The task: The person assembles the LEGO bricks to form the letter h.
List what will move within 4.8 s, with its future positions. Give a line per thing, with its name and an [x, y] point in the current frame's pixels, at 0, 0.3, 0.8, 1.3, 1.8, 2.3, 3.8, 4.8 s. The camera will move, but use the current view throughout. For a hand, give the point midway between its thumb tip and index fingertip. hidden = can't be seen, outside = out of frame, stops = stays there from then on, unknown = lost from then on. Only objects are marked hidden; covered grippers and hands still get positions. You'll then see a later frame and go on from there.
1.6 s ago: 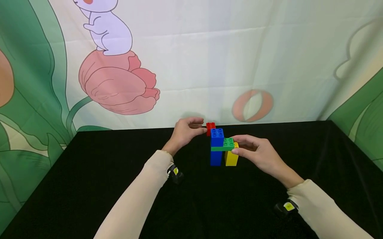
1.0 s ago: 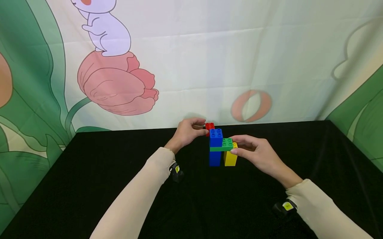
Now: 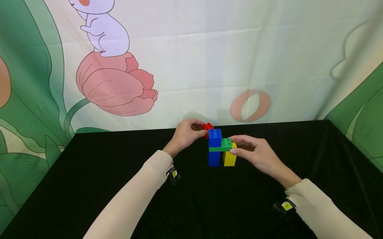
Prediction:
red LEGO brick: [208, 128] [204, 123] [197, 121] [201, 120] [205, 121] [213, 126] [215, 127] hidden
left hand: [205, 127] [200, 121] [193, 118] [196, 116] [200, 117] [207, 121] [210, 124] unknown

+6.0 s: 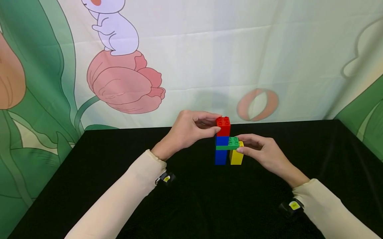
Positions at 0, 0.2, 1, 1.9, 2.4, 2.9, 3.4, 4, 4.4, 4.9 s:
red LEGO brick: [223, 127] [224, 127] [223, 126] [223, 126] [222, 126] [219, 121] [219, 116] [217, 114] [213, 115] [212, 116]
blue, green and yellow LEGO assembly: [227, 147] [227, 147] [227, 147] [227, 147] [226, 147] [224, 144] [223, 141] [221, 139] [219, 138] [217, 137]
left hand: [218, 123] [218, 123] [216, 128] [216, 142] [215, 143] [213, 141] [213, 139] [211, 138] [209, 137] [208, 139]

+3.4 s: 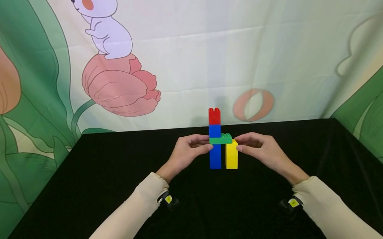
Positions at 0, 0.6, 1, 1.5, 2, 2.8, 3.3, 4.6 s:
red LEGO brick: [214, 117] [212, 115] [209, 116] [208, 117] [207, 120] [207, 122] [207, 123] [207, 126]
right hand: [233, 141] [230, 140] [229, 139] [227, 142] stops

